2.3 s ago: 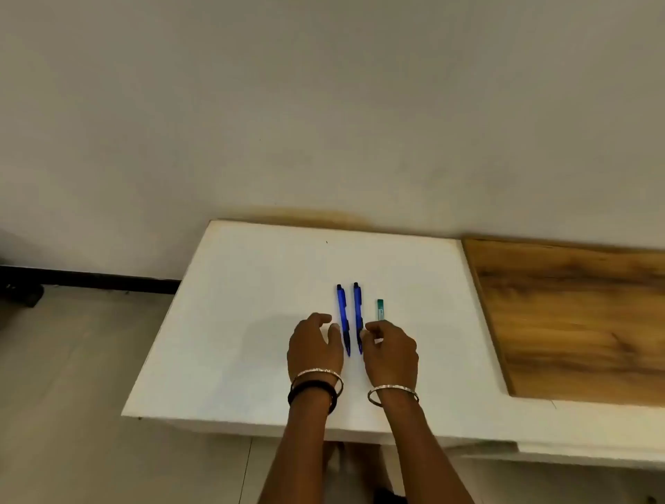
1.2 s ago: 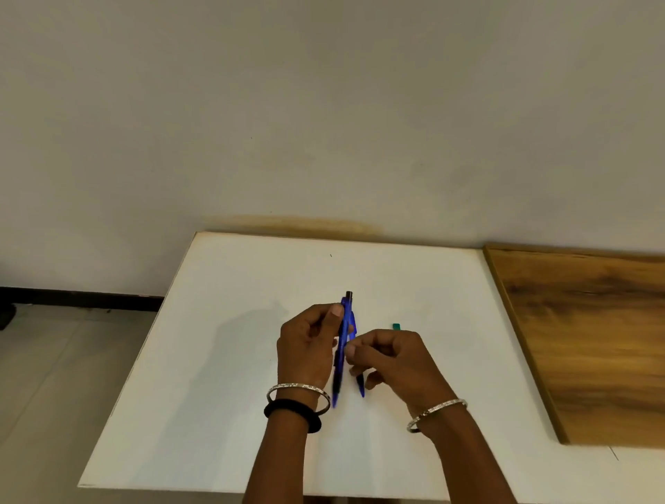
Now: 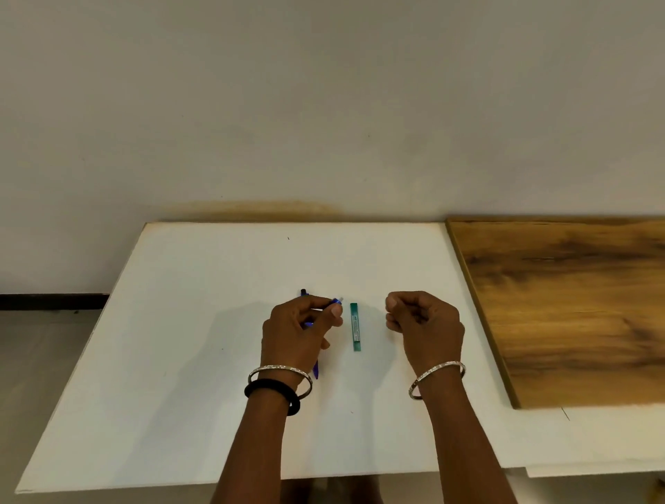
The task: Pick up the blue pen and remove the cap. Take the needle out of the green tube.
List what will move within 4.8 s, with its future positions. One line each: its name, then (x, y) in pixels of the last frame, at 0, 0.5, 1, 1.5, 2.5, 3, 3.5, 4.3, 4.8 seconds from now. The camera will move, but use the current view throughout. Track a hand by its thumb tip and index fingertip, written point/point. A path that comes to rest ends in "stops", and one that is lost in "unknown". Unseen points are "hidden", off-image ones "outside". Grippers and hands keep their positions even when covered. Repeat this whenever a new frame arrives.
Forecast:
blue mechanical pencil: (318, 315) (333, 308) (351, 311) (354, 313) (319, 304) (298, 311) (303, 309) (306, 314) (324, 319)
translucent green lead tube: (355, 328) (355, 328) (355, 328) (355, 328) (355, 328) (353, 327) (350, 330) (331, 313) (353, 308)
small green tube cap: (354, 307) (354, 307) (354, 307) (354, 307) (354, 307) (350, 310) (345, 313) (329, 287) (357, 306)
tiny white eraser plug: (341, 299) (353, 294) (367, 298) (380, 302) hidden hidden hidden hidden hidden
left hand: (337, 303)/(335, 304) (350, 298)/(350, 300) (366, 310)/(364, 306) (366, 316)/(363, 313) (328, 291)/(332, 300) (313, 289)/(323, 300) (318, 294)/(319, 305) (335, 296)/(332, 298) (354, 309)/(348, 311)
right hand: (391, 299)/(391, 299) (387, 325)/(395, 308) (375, 303)/(372, 298) (386, 297)/(381, 299) (404, 296)/(403, 301) (350, 326)/(363, 328) (349, 328)/(361, 332) (335, 313)/(334, 313) (359, 296)/(358, 294)

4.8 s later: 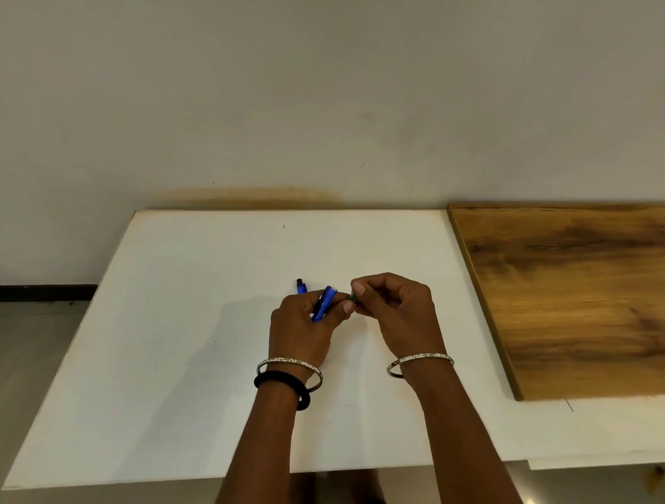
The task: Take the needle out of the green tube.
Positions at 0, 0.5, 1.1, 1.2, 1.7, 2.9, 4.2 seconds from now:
blue mechanical pencil: (320, 310) (318, 309) (314, 309) (313, 310) (308, 303) (303, 304) (332, 320)
translucent green lead tube: (350, 298) (348, 298) (343, 298) (343, 300) (335, 299) (345, 294) (359, 320)
small green tube cap: (355, 296) (362, 305) (369, 314) stops
left hand: (351, 299)/(346, 301) (350, 296)/(345, 296) (340, 298)/(339, 286) (338, 300)/(339, 287) (346, 293)/(334, 282) (338, 287)/(337, 293) (356, 316)/(346, 322)
right hand: (357, 286)/(355, 284) (379, 289)/(380, 295) (368, 310)/(374, 308) (369, 294)/(369, 298) (362, 301)/(355, 293) (372, 282)/(367, 285) (411, 274)/(406, 279)

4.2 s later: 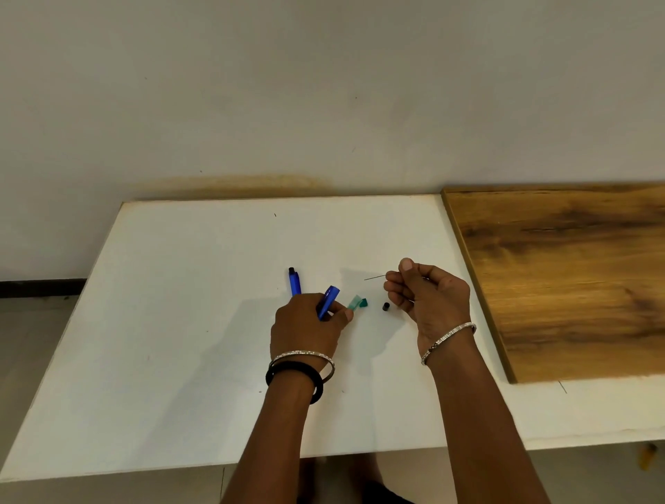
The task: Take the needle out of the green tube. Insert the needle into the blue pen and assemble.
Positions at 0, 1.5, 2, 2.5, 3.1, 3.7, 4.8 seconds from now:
blue mechanical pencil: (324, 309) (325, 294) (326, 294) (326, 292) (333, 289) stops
translucent green lead tube: (351, 308) (347, 326) stops
tiny white eraser plug: hidden (398, 306) (398, 306) (398, 306) (398, 303) (379, 264) (358, 271)
thin needle-like pencil lead: (376, 276) (360, 269) (358, 272) hidden hidden hidden hidden
left hand: (349, 304)/(339, 310) (348, 282)/(341, 279) (351, 282)/(343, 277) (353, 282)/(345, 285) (357, 277)/(349, 288) (358, 280)/(351, 278) (359, 280)/(355, 289)
right hand: (404, 260)/(399, 265) (388, 245)/(384, 248) (379, 250)/(376, 252) (392, 249)/(387, 251) (397, 296)/(406, 293) (385, 262)/(385, 260) (402, 267)/(402, 268)

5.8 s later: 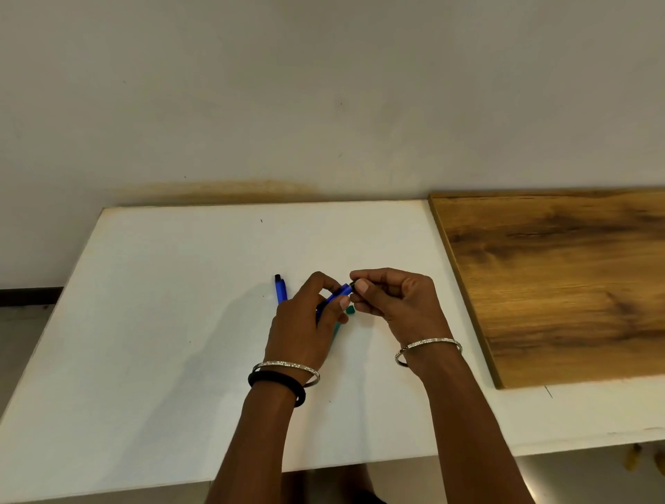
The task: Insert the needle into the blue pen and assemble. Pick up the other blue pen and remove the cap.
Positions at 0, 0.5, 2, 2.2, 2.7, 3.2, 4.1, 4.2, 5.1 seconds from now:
blue mechanical pencil: (331, 299) (334, 300) (424, 303) (426, 303) (426, 302) (428, 301) (427, 294) (415, 287) (309, 308)
blue mechanical pencil: (282, 294) (282, 294) (282, 294) (282, 294) (282, 294) (282, 294) (282, 294) (282, 294) (266, 318)
small black pencil cap: (353, 286) (354, 285) (479, 290) (480, 287) (481, 287) (483, 284) (480, 276) (458, 274) (304, 261)
left hand: (347, 292)/(340, 292) (351, 292)/(341, 298) (363, 319)/(377, 309) (364, 318)/(377, 307) (364, 317)/(376, 308) (366, 316)/(379, 310) (347, 296)/(365, 305) (332, 289)/(345, 299) (291, 309)/(270, 312)
right hand: (360, 284)/(355, 273) (357, 289)/(351, 278) (461, 271)/(459, 277) (466, 268)/(461, 274) (464, 268)/(461, 273) (471, 264)/(462, 271) (482, 261)/(457, 261) (453, 261)/(444, 250) (300, 293)/(312, 297)

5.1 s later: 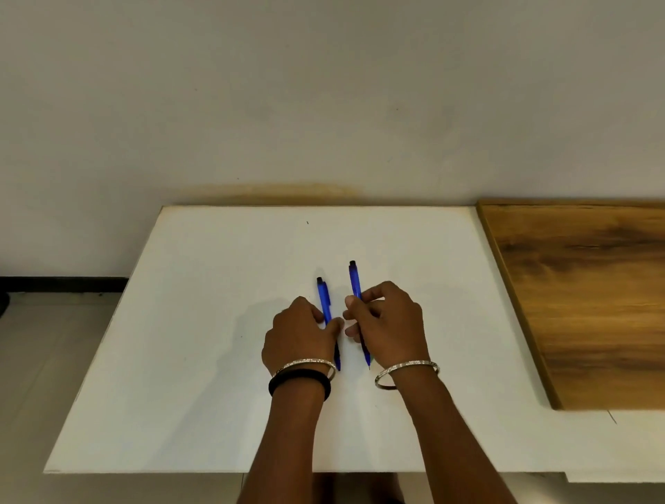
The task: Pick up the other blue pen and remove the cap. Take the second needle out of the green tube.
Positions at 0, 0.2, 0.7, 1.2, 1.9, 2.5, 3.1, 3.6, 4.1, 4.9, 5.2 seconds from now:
blue mechanical pencil: (359, 312) (348, 319) (339, 316) (372, 345) stops
blue mechanical pencil: (328, 319) (321, 319) (314, 300) (349, 290) (398, 296) (399, 295) (402, 296) (405, 295) (386, 293) (372, 293) (366, 293)
small black pencil cap: (352, 264) (339, 275) (338, 282) (335, 281) (335, 281) (335, 281) (335, 281) (335, 281) (335, 281) hidden hidden
small black pencil cap: (320, 281) (329, 283) (322, 251) (377, 265) (408, 276) (432, 285) hidden hidden (424, 306) hidden hidden
tiny white eraser plug: hidden hidden hidden hidden hidden (396, 283) (401, 285) (420, 284) (438, 282) hidden hidden
left hand: (337, 311)/(316, 313) (329, 315)/(315, 320) (325, 296)/(323, 302) (343, 298)/(347, 294) (387, 292)/(387, 296) (382, 288)/(382, 297) (388, 290)/(385, 297) (390, 294)/(390, 298) (377, 289)/(378, 295) (365, 285)/(365, 291) (359, 285)/(360, 290)
right hand: (349, 296)/(360, 300) (340, 302)/(355, 317) (334, 305)/(360, 318) (382, 262)/(375, 265) (402, 287)/(398, 285) (434, 279)/(433, 280) (428, 300)/(434, 289) (405, 286)/(401, 287) (444, 279)/(443, 278) (397, 294)/(413, 311) (363, 323)/(400, 321)

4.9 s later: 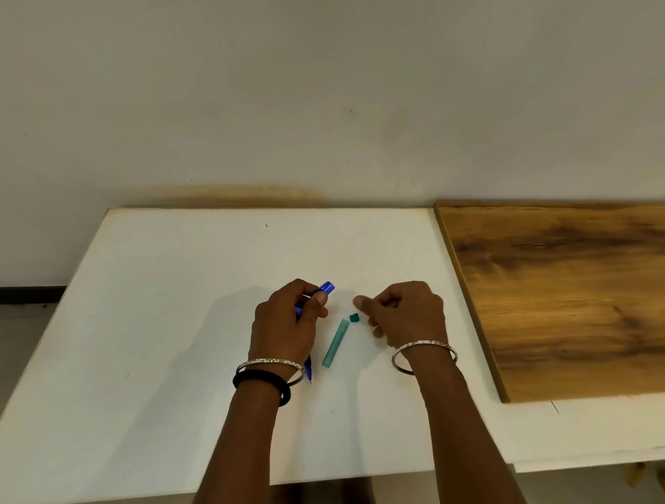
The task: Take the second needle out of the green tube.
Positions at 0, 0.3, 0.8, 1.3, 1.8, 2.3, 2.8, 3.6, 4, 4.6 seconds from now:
blue mechanical pencil: (311, 298) (307, 297) (305, 299) (303, 296) (299, 296) (289, 295) (283, 290) (288, 312) stops
translucent green lead tube: (336, 343) (336, 344) (341, 350) (345, 302) (349, 277) (335, 282) stops
left hand: (320, 288)/(321, 294) (315, 288)/(316, 293) (315, 290)/(315, 294) (317, 283)/(320, 293) (326, 287)/(328, 288) (315, 282)/(316, 285) (307, 270)/(308, 275) (311, 284)/(318, 290) (309, 289)/(319, 293) (306, 290)/(318, 295)
right hand: (354, 296)/(371, 313) (322, 327)/(360, 323) (322, 329)/(357, 324) (353, 292)/(351, 299) (358, 276)/(363, 263) (360, 283)/(352, 279) (351, 292)/(344, 285) (376, 263)/(368, 263) (375, 260)/(367, 260) (384, 255)/(375, 256)

